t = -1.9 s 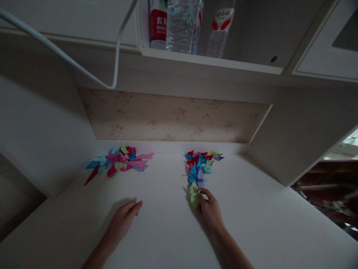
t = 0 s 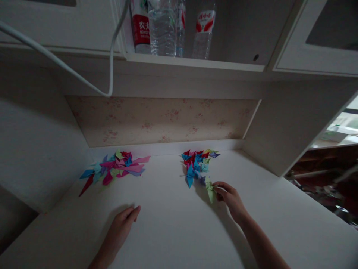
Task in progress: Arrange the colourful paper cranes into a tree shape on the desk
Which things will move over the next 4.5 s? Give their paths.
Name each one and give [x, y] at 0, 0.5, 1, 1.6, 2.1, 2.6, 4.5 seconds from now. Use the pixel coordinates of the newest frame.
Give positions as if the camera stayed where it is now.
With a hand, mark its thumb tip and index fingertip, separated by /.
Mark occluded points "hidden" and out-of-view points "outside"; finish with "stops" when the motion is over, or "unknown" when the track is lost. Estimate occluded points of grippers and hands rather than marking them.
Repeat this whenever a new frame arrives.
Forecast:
light green paper crane: [210, 188] [224, 187] [222, 173] [213, 167] stops
lavender paper crane: [202, 179] [202, 179] [202, 179] [209, 178] [209, 182] [203, 180] [197, 179]
left hand: [140, 207]/[132, 220] [139, 206]/[131, 221] [209, 192]/[206, 192] [206, 179]/[206, 179] [205, 177]/[206, 179] [201, 175]/[202, 178] [151, 211]/[142, 224]
right hand: [215, 187]/[213, 186] [227, 185]/[225, 183] [226, 171]/[225, 170] [217, 167]/[216, 166] [219, 169]/[217, 164] [225, 173]/[224, 172] [197, 178]/[198, 176]

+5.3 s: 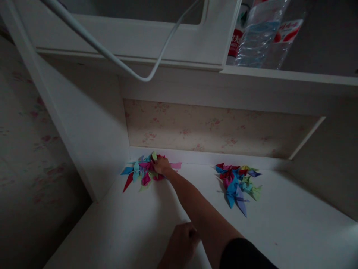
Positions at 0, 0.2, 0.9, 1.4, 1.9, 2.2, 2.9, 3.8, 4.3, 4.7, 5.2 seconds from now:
small light green paper crane: [154, 157] [155, 158] [165, 166] [217, 224] [212, 233] [211, 234] [211, 231] [211, 231] [212, 228] [232, 222] [282, 180]
left hand: [199, 231]/[197, 243] [198, 233]/[203, 243] [202, 227]/[193, 238] [201, 227]/[198, 224] [206, 234]/[205, 235] [205, 232]/[205, 237] [206, 233]/[205, 239] [204, 231]/[204, 236] [203, 231]/[201, 236] [202, 229]/[200, 235] [199, 226]/[197, 233]
right hand: [152, 166]/[154, 162] [152, 167]/[153, 162] [169, 172]/[167, 164] [228, 230]/[216, 222] [228, 241]/[218, 230] [225, 240]/[218, 226] [223, 231]/[220, 240] [224, 229]/[222, 240] [225, 227]/[220, 230] [244, 218]/[239, 219] [291, 181]/[290, 182]

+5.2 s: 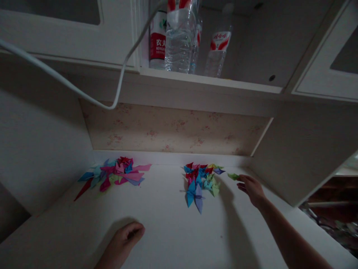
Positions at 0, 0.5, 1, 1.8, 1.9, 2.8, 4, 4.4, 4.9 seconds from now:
small light green paper crane: [234, 177] [225, 177] [218, 177] stops
deep pink folded paper triangle: [133, 176] [133, 176] [133, 176] [133, 176] [133, 176] hidden [145, 257] [164, 230] [166, 241]
left hand: [144, 230]/[143, 237] [143, 229]/[143, 235] [144, 228]/[143, 236] [141, 238]/[143, 241] [141, 236]/[144, 239] unknown

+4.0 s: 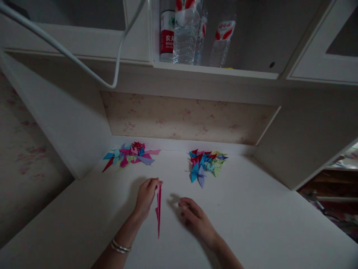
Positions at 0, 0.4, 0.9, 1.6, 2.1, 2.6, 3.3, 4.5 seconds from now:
deep pink folded paper triangle: [159, 208] [172, 192] [174, 199] [198, 189] [201, 196] stops
left hand: [159, 178]/[162, 182] [162, 182]/[163, 185] [166, 191]/[165, 181] [191, 186]/[190, 184] [191, 193]/[194, 186] [189, 192]/[192, 185] [188, 192]/[191, 187] [190, 191]/[194, 189]
right hand: [184, 206]/[180, 202] [184, 193]/[175, 193] [190, 191]/[182, 195] [173, 219]/[170, 227] [172, 218]/[169, 225] [172, 219]/[170, 226] stops

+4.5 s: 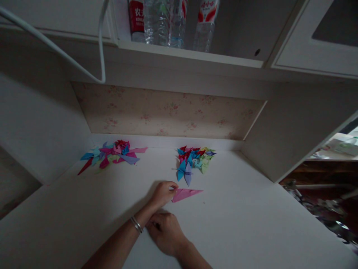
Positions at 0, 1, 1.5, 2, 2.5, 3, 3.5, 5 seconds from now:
deep pink folded paper triangle: [185, 194] [172, 193] stops
light pink folded paper triangle: [140, 150] [140, 150] [140, 150] [138, 151] [158, 162] [178, 188] [179, 195] [185, 188]
left hand: [174, 190]/[179, 188] [135, 187]/[136, 190] [137, 187]/[136, 193] [136, 187]/[137, 192] [137, 187]/[135, 193] [140, 189]/[135, 197] [141, 189]/[136, 196] [146, 195]/[149, 198]
right hand: [151, 225]/[150, 233] [149, 221]/[145, 230] [141, 157]/[143, 154] [137, 154]/[140, 151] [159, 168]/[157, 162] [181, 190]/[179, 188] [179, 186]/[177, 185] [197, 182]/[197, 183]

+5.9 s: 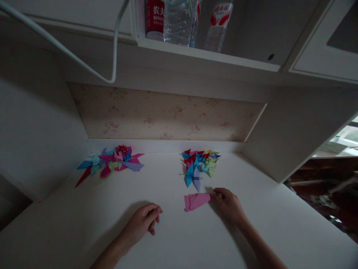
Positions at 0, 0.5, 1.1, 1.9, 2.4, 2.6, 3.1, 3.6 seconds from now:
lavender folded paper triangle: [134, 166] [134, 166] [134, 166] [136, 169] [172, 191] [173, 200] [160, 187] [172, 200]
left hand: [161, 208]/[163, 214] [161, 209]/[163, 217] [158, 204]/[161, 216] [155, 209]/[157, 216] [156, 202]/[157, 211] [156, 203]/[158, 212] [154, 204]/[157, 198] [151, 206]/[156, 198]
right hand: [213, 194]/[212, 191] [212, 195]/[213, 192] [184, 191]/[183, 195] [134, 175]/[136, 172] [171, 198]/[169, 202] [173, 207]/[173, 210] [173, 206]/[172, 196] [173, 203]/[171, 214]

